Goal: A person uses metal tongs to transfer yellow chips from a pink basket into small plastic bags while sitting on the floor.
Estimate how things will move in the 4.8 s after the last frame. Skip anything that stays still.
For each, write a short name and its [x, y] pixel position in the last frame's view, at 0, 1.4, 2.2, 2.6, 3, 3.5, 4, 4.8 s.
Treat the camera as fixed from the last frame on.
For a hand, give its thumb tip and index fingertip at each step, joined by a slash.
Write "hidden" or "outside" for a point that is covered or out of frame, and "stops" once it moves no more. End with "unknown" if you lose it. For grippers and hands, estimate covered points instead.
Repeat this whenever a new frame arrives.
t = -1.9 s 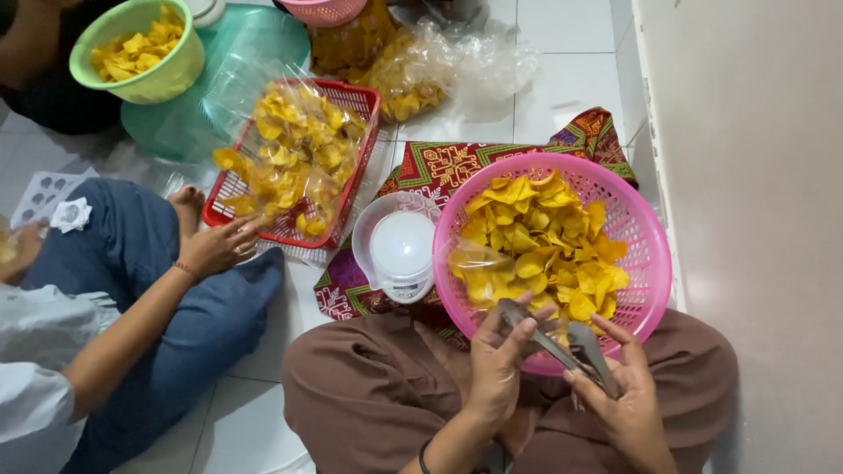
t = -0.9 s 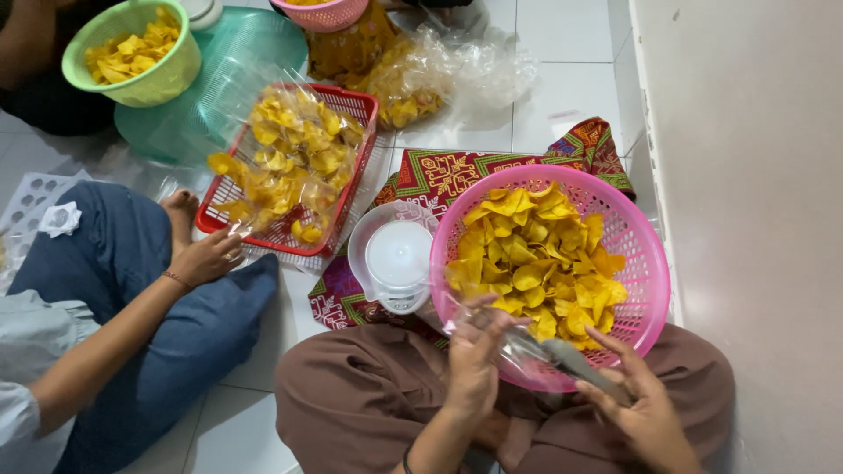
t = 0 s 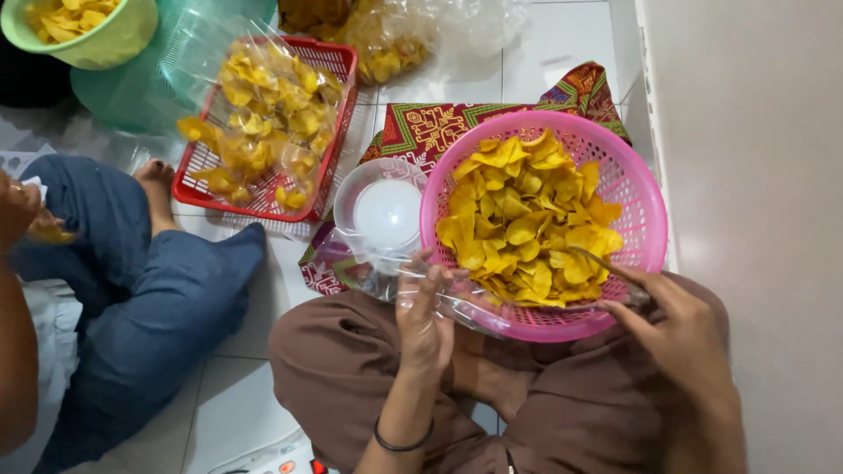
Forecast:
metal tongs: [619, 286] [651, 264] [643, 245] [746, 280] [728, 295] [709, 316] [721, 282] [617, 270]
small clear plastic bag: [428, 287] [416, 279] [433, 266] [478, 227] [511, 241] [517, 233] [497, 234] [518, 233]
small yellow chip: hidden hidden hidden [649, 233] [625, 242] [626, 253] [643, 232] [537, 256]
left hand: [437, 274]/[427, 245] [421, 269]/[413, 243] [427, 249]/[424, 228] [479, 210]/[492, 205] [485, 215]/[491, 194] [492, 217]/[498, 197] [495, 238]/[466, 196] [531, 242]/[505, 197]
right hand: [605, 310]/[615, 262] [647, 276]/[667, 258] [647, 262]/[665, 238] [798, 332]/[809, 293] [765, 345]/[793, 302] [733, 356]/[754, 323] [772, 320]/[763, 285] [659, 285]/[646, 266]

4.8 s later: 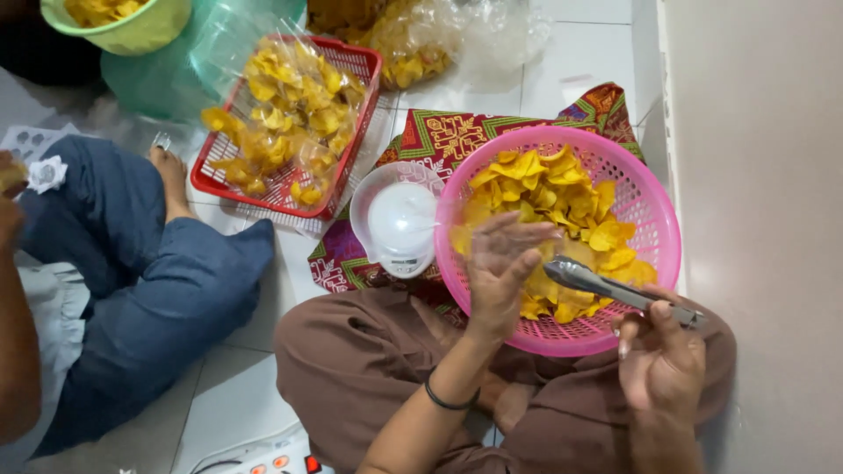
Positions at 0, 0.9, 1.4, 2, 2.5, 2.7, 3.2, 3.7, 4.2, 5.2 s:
metal tongs: [622, 292] [673, 337] [699, 365] [743, 358] [760, 339] [754, 327] [597, 313] [680, 307] [596, 229] [571, 283]
small clear plastic bag: [527, 250] [598, 299] [609, 324] [614, 321] [611, 306] [604, 298] [564, 306] [562, 278] [479, 253] [460, 248]
small yellow chip: [543, 273] [578, 294] [582, 310] [581, 314] [593, 307] [590, 299] [549, 303] [539, 280] hidden hidden
left hand: [540, 260]/[516, 214] [610, 330]/[574, 260] [608, 317]/[584, 286] [596, 338]/[577, 285] [542, 294]/[556, 283] [536, 281]/[550, 274] [570, 307]/[563, 267] [555, 277]/[547, 252] [498, 264]/[489, 240] [477, 248]/[467, 230]
right hand: [663, 310]/[651, 289] [662, 369]/[690, 321] [693, 401]/[724, 352] [762, 394]/[790, 347] [837, 385]/[841, 335] [834, 370]/[833, 322] [569, 343]/[573, 283] [623, 344]/[645, 271] [565, 243]/[585, 200] [537, 295]/[548, 251]

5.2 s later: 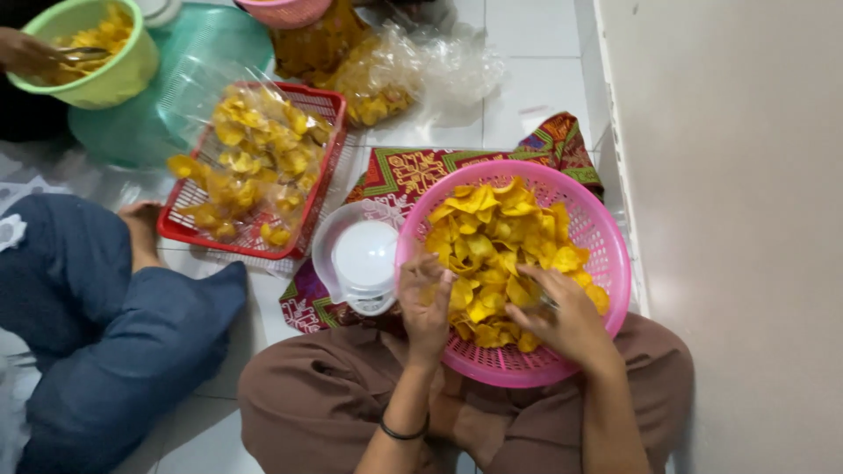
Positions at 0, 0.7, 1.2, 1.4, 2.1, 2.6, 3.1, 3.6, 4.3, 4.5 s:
metal tongs: [543, 300] [586, 301] [566, 255] [554, 230] [693, 300] [623, 290] [682, 286] [701, 312] [631, 404] [629, 403]
small clear plastic bag: [429, 274] [437, 274] [441, 272] [441, 274] [454, 274] [478, 276] [486, 277] [494, 277] [502, 282] [504, 282]
large yellow chip: hidden hidden hidden hidden [562, 262] [562, 262] [562, 262] [591, 263] [510, 276] [502, 281]
left hand: [446, 273]/[435, 256] [461, 280]/[449, 263] [465, 271]/[456, 251] [466, 273]/[456, 251] [475, 289]/[466, 260] [486, 294]/[475, 263] [493, 295]/[478, 262] [498, 298]/[480, 261] [516, 302]/[484, 247] [518, 305]/[487, 247]
right hand: [511, 314]/[518, 270] [558, 305]/[586, 263] [534, 258]/[552, 200] [527, 235]/[532, 207] [658, 290]/[686, 271] [581, 289]/[610, 263] [641, 275]/[672, 261] [717, 325]/[727, 308] [571, 367]/[607, 358] [568, 365]/[603, 357]

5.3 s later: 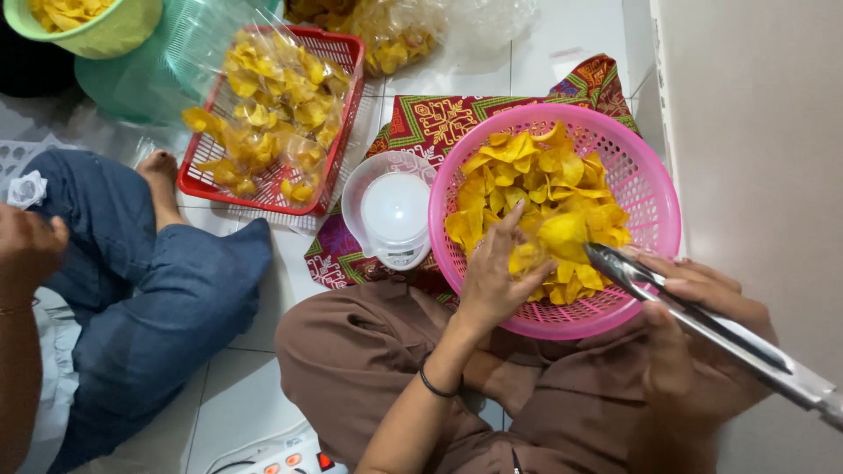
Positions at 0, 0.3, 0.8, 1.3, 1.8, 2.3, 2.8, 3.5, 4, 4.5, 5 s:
metal tongs: [711, 332] [735, 312] [712, 316] [720, 296] [697, 312] [647, 233] [736, 235] [822, 126] [766, 154] [762, 147] [686, 269]
small clear plastic bag: [537, 242] [539, 245] [540, 238] [547, 242] [543, 234] [554, 231] [593, 227] [605, 176] [578, 178] [587, 187] [555, 224]
large yellow chip: [564, 234] [601, 231] [570, 232] [581, 229] [556, 225] [557, 228] [602, 227] [596, 187] [556, 194] [561, 194] [549, 220]
left hand: [556, 263]/[520, 202] [554, 261]/[519, 200] [554, 259]/[522, 199] [547, 261]/[519, 205] [548, 262]/[518, 204] [563, 257]/[542, 184] [583, 270]/[588, 224] [548, 211]/[551, 184] [515, 201]/[516, 188] [526, 213]/[526, 187] [579, 259]/[522, 177]
right hand: [643, 301]/[684, 288] [695, 289]/[738, 280] [642, 294]/[683, 277] [663, 295]/[705, 271] [631, 293]/[673, 278] [578, 260]/[596, 199] [643, 272]/[665, 193] [832, 147]/outside [722, 160]/[780, 132] [808, 175]/[788, 137] [638, 272]/[688, 244]

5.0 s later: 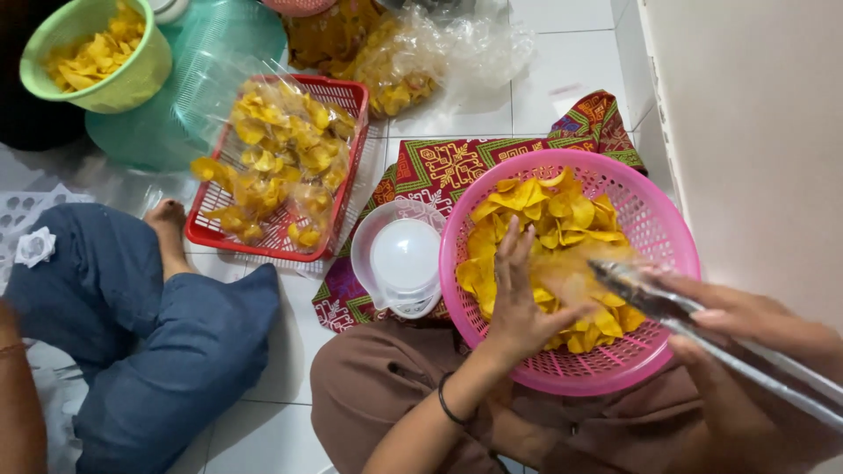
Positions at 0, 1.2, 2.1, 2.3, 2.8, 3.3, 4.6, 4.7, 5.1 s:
metal tongs: [718, 340] [658, 284] [647, 284] [649, 287] [724, 289] [685, 285] [649, 281] [646, 281] [636, 282]
small clear plastic bag: [569, 274] [537, 238] [540, 240] [539, 238] [537, 232] [543, 237] [557, 266] [557, 268] [558, 258]
left hand: [597, 308]/[532, 227] [525, 279]/[507, 236] [525, 283]/[514, 242] [523, 284]/[513, 241] [521, 276]/[506, 236] [523, 285]/[511, 239] [523, 301]/[517, 253] stops
right hand: [666, 339]/[718, 314] [615, 291]/[647, 259] [609, 294]/[646, 254] [610, 293]/[634, 263] [679, 283]/[701, 269] [646, 281]/[661, 271] [609, 284]/[641, 252] [598, 284]/[635, 257] [593, 285]/[628, 258]

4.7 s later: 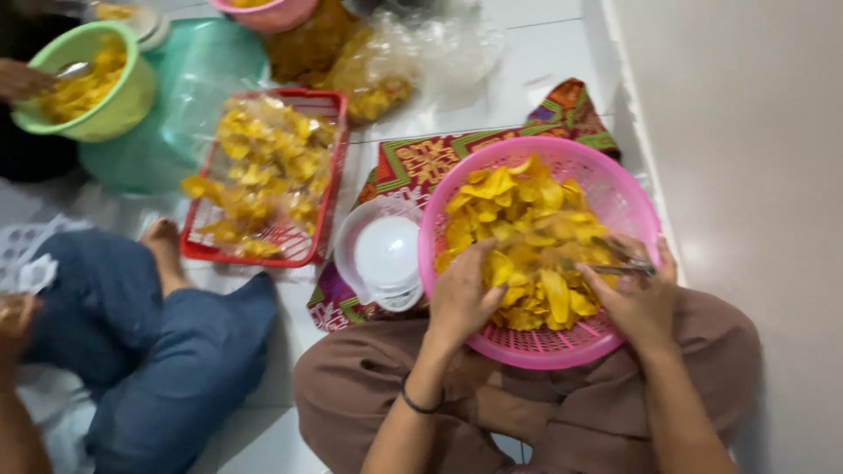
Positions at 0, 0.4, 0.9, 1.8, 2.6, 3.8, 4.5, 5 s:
metal tongs: [619, 262] [609, 263] [607, 270] [603, 283] [629, 286] [607, 276] stops
small clear plastic bag: [533, 253] [535, 244] [530, 249] [532, 249] [520, 227] [529, 248] stops
left hand: [501, 291]/[493, 244] [500, 293]/[491, 243] [500, 291]/[490, 243] [499, 290]/[490, 242] [493, 280]/[477, 233] [492, 285]/[481, 239] stops
right hand: [575, 268]/[608, 239] [569, 268]/[601, 241] [574, 278]/[611, 241] [572, 283]/[596, 240] [582, 299]/[611, 253] [565, 288]/[590, 249] [566, 290]/[596, 247] [570, 290]/[599, 249]

